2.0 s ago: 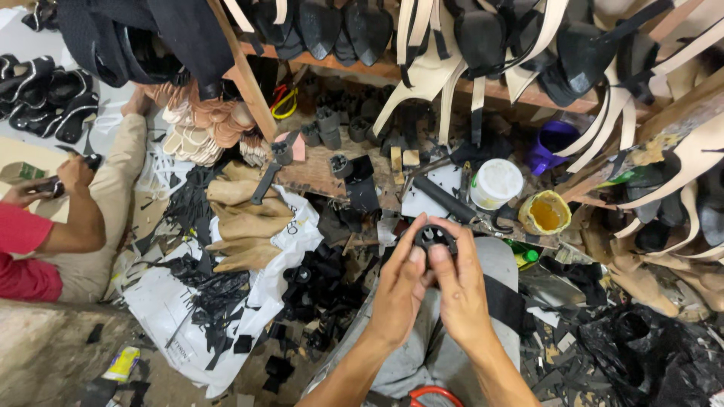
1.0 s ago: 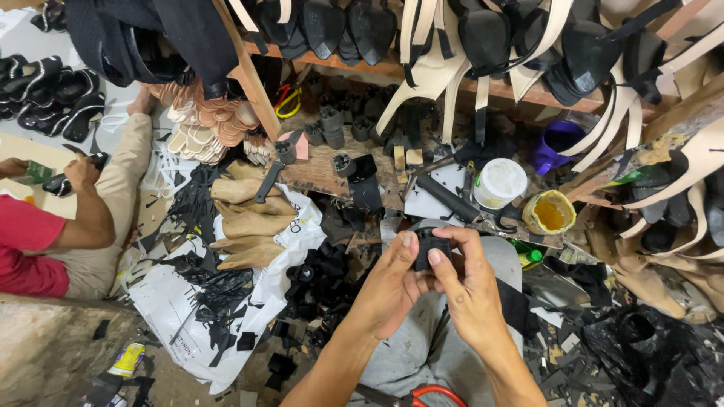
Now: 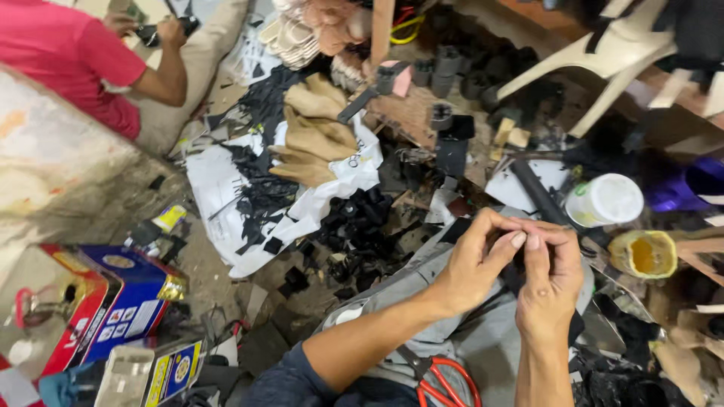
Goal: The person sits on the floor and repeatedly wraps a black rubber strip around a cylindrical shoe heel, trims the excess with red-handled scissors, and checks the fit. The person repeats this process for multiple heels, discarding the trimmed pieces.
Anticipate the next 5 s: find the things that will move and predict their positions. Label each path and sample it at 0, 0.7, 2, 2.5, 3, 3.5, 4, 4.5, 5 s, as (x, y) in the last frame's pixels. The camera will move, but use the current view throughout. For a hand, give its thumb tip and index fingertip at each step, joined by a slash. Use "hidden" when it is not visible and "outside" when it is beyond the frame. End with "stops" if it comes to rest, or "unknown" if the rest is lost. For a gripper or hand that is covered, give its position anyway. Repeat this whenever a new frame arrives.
black wrapped shoe heel: (520, 256) (356, 203) hidden hidden hidden hidden hidden hidden hidden
black rubber strip: (509, 275) (509, 275) (611, 278) (655, 317) (630, 389) outside outside (590, 384) (637, 384)
gray cylindrical shoe heel: (441, 116) (441, 116) (441, 116) (441, 116) (441, 116) (441, 116) (441, 116) (441, 116) (450, 92)
left hand: (514, 239)/(514, 231) (368, 206)/(354, 190) (464, 262)/(473, 251) (489, 270)/(481, 263) (452, 286)/(458, 281) (449, 303)/(456, 300) (493, 328)/(505, 321) (484, 284)/(496, 280) (434, 121)/(451, 98)
right hand: (534, 236)/(525, 231) (535, 257)/(526, 241) (544, 292)/(535, 284) (606, 329)/(620, 301) outside/(680, 391) outside/(616, 380) outside/(491, 330) (536, 342)/(534, 319) (559, 361)/(596, 344)

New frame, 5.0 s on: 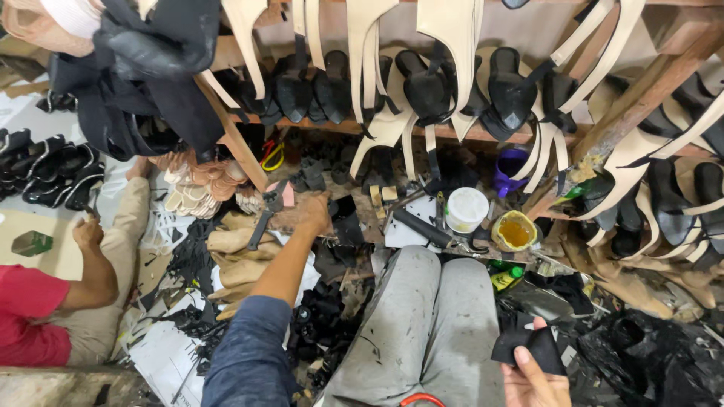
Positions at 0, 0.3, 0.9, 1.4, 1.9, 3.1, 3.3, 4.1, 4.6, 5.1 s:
black rubber strip: (529, 348) (535, 350) (514, 349) (532, 336) (473, 289) (464, 291) (461, 290) (458, 289) (467, 275) (462, 276)
gray cylindrical shoe heel: (320, 191) (315, 181) (317, 205) (318, 226) (418, 270) (413, 265) (413, 265) (410, 269) (407, 249) (409, 258)
left hand: (327, 212)/(331, 189) (331, 208)/(323, 184) (342, 225)/(326, 217) (316, 222)/(319, 214) (408, 288)/(412, 261) (413, 294)/(411, 259) (415, 295)/(411, 258) (424, 296)/(407, 255) (422, 264)/(409, 226) (416, 272)/(412, 236)
right hand: (519, 355)/(535, 323) (529, 352)/(540, 328) (508, 348)/(513, 333) (527, 334)/(537, 308) (477, 288)/(477, 279) (458, 293)/(460, 277) (454, 293)/(458, 278) (446, 294)/(451, 277) (442, 282)/(452, 263) (455, 278)/(463, 253)

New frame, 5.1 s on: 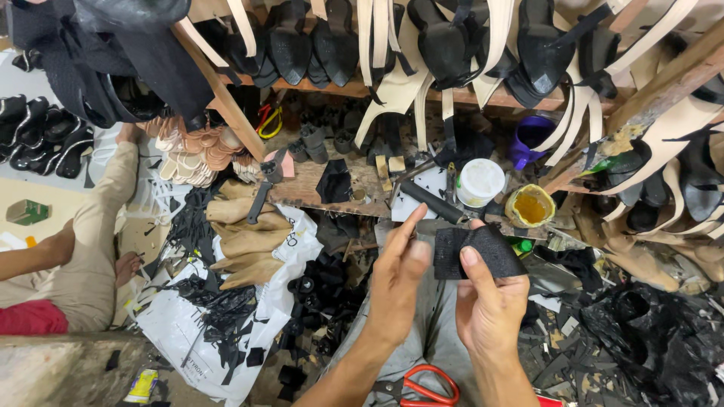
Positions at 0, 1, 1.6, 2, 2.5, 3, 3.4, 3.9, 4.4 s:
black rubber strip: (475, 253) (477, 254) (487, 282) (484, 281) (475, 267) (480, 272) (492, 298) (483, 284) (479, 273)
gray cylindrical shoe heel: (428, 243) (429, 251) (421, 263) (423, 271) (429, 274) (431, 274) (432, 272) (434, 273) (433, 265)
left hand: (427, 250)/(423, 209) (429, 265)/(435, 236) (437, 274)/(426, 234) (436, 285)/(420, 234) (424, 278)/(434, 242) (425, 278)/(441, 242) (451, 305)/(415, 227) (445, 301)/(428, 235) (438, 283)/(421, 225)
right hand: (468, 255)/(477, 228) (467, 246)/(475, 233) (480, 273)/(499, 261) (487, 267)/(504, 258) (472, 254)/(480, 246) (470, 261)/(483, 253) (462, 288)/(476, 281) (477, 274)/(499, 269) (466, 267)/(478, 261)

